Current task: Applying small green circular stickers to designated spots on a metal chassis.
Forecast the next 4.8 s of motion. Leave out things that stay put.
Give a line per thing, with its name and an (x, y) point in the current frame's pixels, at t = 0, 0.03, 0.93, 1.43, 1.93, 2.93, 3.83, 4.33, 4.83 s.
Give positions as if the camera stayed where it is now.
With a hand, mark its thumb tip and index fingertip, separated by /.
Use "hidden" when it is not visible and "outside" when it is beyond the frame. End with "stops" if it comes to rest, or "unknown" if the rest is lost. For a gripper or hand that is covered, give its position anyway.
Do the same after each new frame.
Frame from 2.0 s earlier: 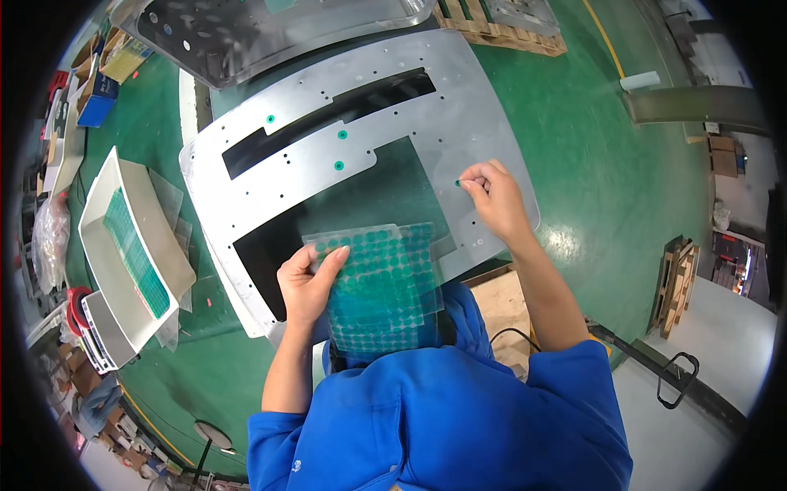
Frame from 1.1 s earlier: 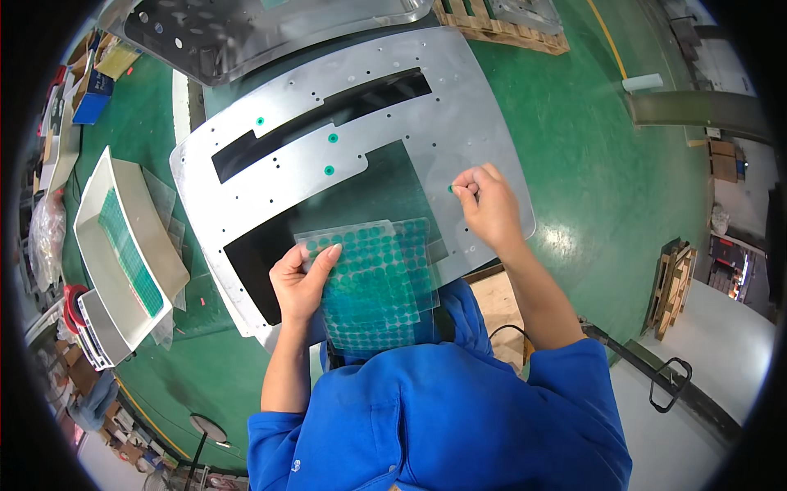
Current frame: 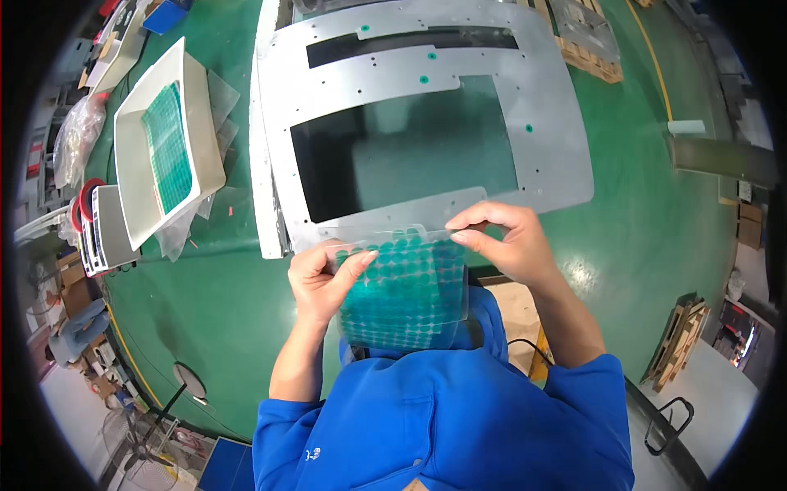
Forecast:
sheets of green dot stickers: (401, 288) (400, 293) (385, 306) (385, 305) (359, 306) (306, 305) (307, 301) (307, 307) (354, 314)
silver metal chassis: (418, 123) (418, 123) (418, 123) (418, 123) (418, 123) (418, 123) (418, 123) (418, 123) (430, 112)
left hand: (367, 254)/(355, 259) (366, 258)/(354, 263) (351, 269)/(343, 275) (350, 267)/(339, 278) (320, 276)/(313, 273) (255, 285)/(254, 284) (255, 280)/(254, 278) (252, 287)/(252, 285) (321, 299)/(314, 294)
right hand: (459, 239)/(455, 228) (457, 243)/(454, 234) (461, 199)/(462, 198) (456, 197)/(458, 196) (418, 232)/(414, 220) (323, 165)/(323, 161) (322, 168)/(322, 163) (315, 165)/(321, 148) (400, 209)/(439, 207)

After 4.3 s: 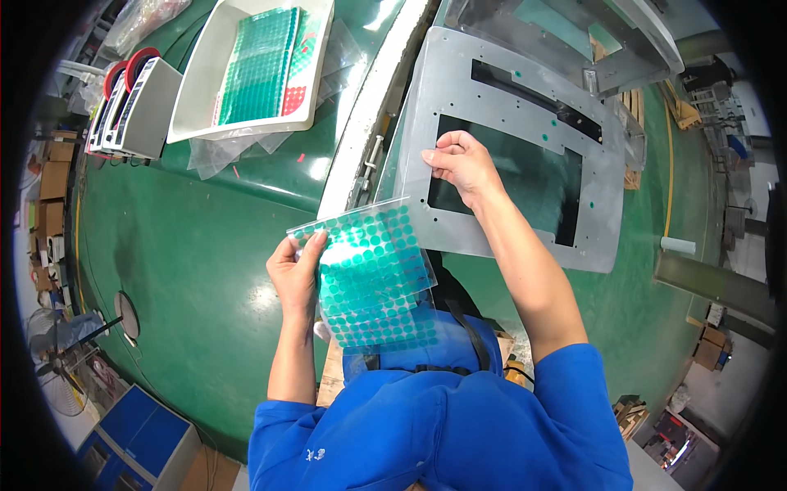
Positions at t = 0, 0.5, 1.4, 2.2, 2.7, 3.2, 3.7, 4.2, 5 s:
sheets of green dot stickers: (371, 276) (408, 298) outside (397, 92) (353, 190) (446, 216) (395, 208) (525, 218) (509, 196)
silver metal chassis: (513, 153) (526, 159) (571, 34) (552, 83) stops
silver metal chassis: hidden hidden hidden outside outside (525, 471) (535, 230) (500, 178) (500, 178)
left hand: (321, 236)/(319, 234) (381, 274)/(376, 267) outside (490, 130)/(498, 109) (381, 171)/(372, 134) (412, 186)/(404, 181) (271, 173)/(270, 152) (514, 185)/(509, 180) (498, 167)/(490, 168)
right hand: (429, 154)/(434, 144) (491, 221)/(508, 232) (620, 137)/(609, 124) (447, 435)/(441, 435) (429, 482)/(425, 490) (505, 482)/(514, 476) (513, 327)/(534, 307) (580, 212)/(592, 191) (528, 169)/(527, 164)

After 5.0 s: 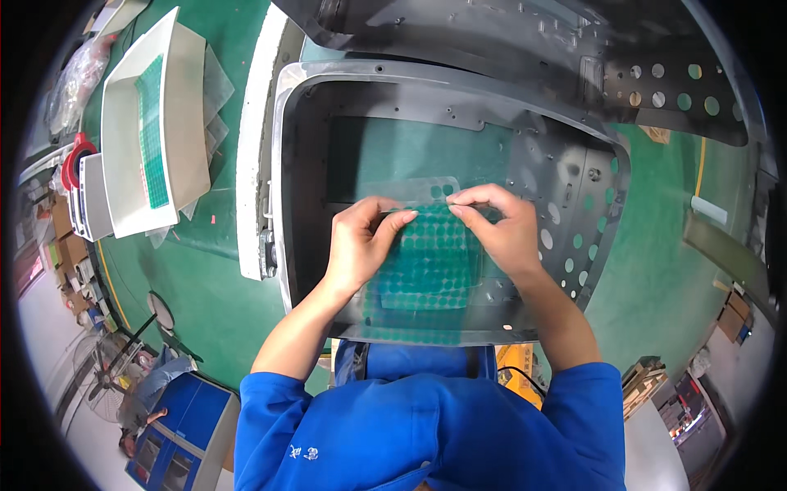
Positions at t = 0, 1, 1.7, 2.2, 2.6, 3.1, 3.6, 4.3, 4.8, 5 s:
sheets of green dot stickers: (422, 260) (405, 263) (428, 292) (432, 292) (433, 290) (430, 289) (429, 288) (416, 292) (432, 296) (433, 298)
left hand: (410, 215)/(400, 215) (397, 212)/(384, 221) (411, 258)/(398, 262) (417, 259)/(404, 259) (417, 255)/(404, 256) (414, 253)/(401, 257) (415, 251)/(400, 256) (405, 250)/(395, 251) (421, 244)/(411, 247) (420, 242)/(410, 246)
right hand: (459, 210)/(459, 202) (446, 210)/(447, 203) (466, 125)/(467, 121) (464, 120)/(462, 119) (462, 121)/(461, 119) (463, 120)/(462, 118) (459, 120)/(462, 117) (444, 248)/(442, 235) (455, 246)/(457, 234) (455, 246)/(458, 240)

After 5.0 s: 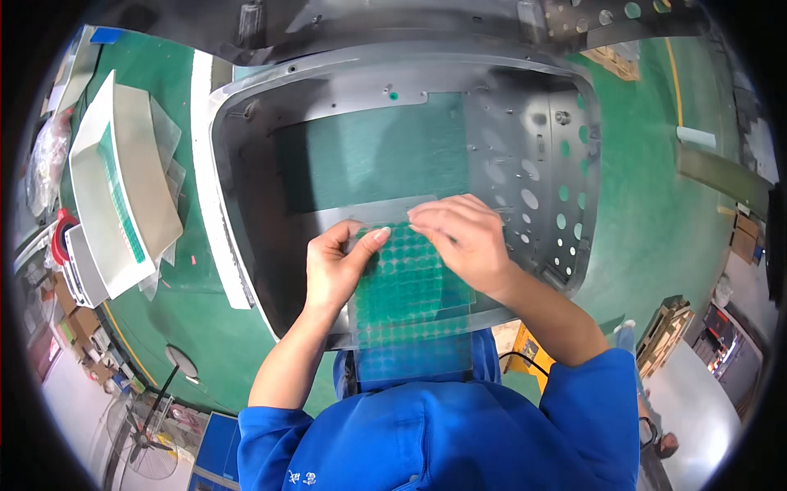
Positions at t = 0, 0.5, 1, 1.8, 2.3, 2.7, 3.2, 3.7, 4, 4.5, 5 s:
sheets of green dot stickers: (412, 288) (408, 287) (407, 281) (414, 280) (414, 279) (408, 276) (375, 375) (370, 427) (373, 414) (376, 396) (385, 368)
left hand: (384, 232)/(378, 239) (384, 233)/(375, 244) (377, 226)/(367, 245) (378, 223)/(368, 240) (377, 223)/(361, 246) (371, 221)/(356, 243) (335, 350)/(329, 347) (346, 405)/(338, 405) (353, 390)/(346, 388) (361, 369)/(356, 367) (363, 340)/(360, 343)
right hand: (423, 228)/(422, 220) (423, 226)/(425, 218) (480, 153)/(480, 149) (494, 148)/(494, 147) (494, 149)/(495, 147) (500, 141)/(507, 134) (408, 348)/(407, 334) (375, 407)/(367, 396) (384, 389)/(380, 383) (398, 360)/(396, 354) (406, 316)/(405, 317)

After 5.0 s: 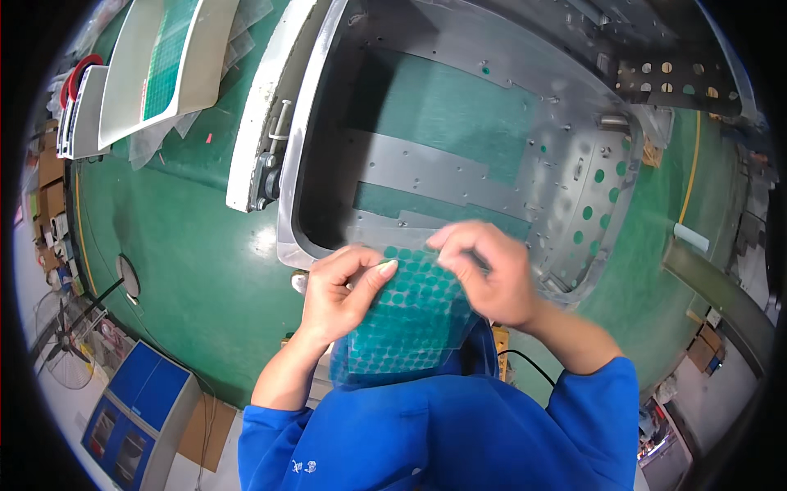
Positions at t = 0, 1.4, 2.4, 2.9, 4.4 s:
sheets of green dot stickers: (406, 307) (428, 283) (419, 331) (429, 323) (437, 319)
left hand: (392, 268)/(384, 271) (388, 260)/(382, 266) (401, 309)/(396, 308) (408, 299)/(403, 300) (405, 305)/(401, 302)
right hand: (453, 252)/(450, 252) (462, 169)/(465, 165) (439, 303)/(435, 294) (450, 288)/(451, 285) (473, 193)/(473, 190)

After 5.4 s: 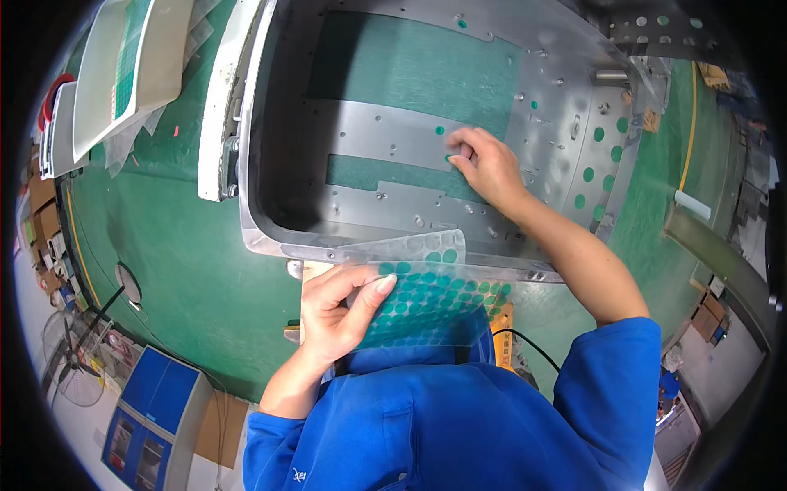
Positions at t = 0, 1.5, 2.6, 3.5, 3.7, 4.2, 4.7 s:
sheets of green dot stickers: (427, 297) (367, 330) (354, 329) (367, 329) (369, 331) (344, 332) (326, 330)
left hand: (391, 282)/(385, 281) (353, 310)/(348, 309) (300, 321)/(300, 324) (314, 320)/(312, 323) (317, 320)/(315, 325) (307, 315)/(300, 315) (312, 297)/(303, 297)
right hand: (454, 162)/(457, 152) (376, 282)/(377, 282) (397, 189)/(397, 188) (395, 191)/(394, 187) (395, 192)/(394, 178) (332, 291)/(318, 268) (306, 283)/(304, 273)

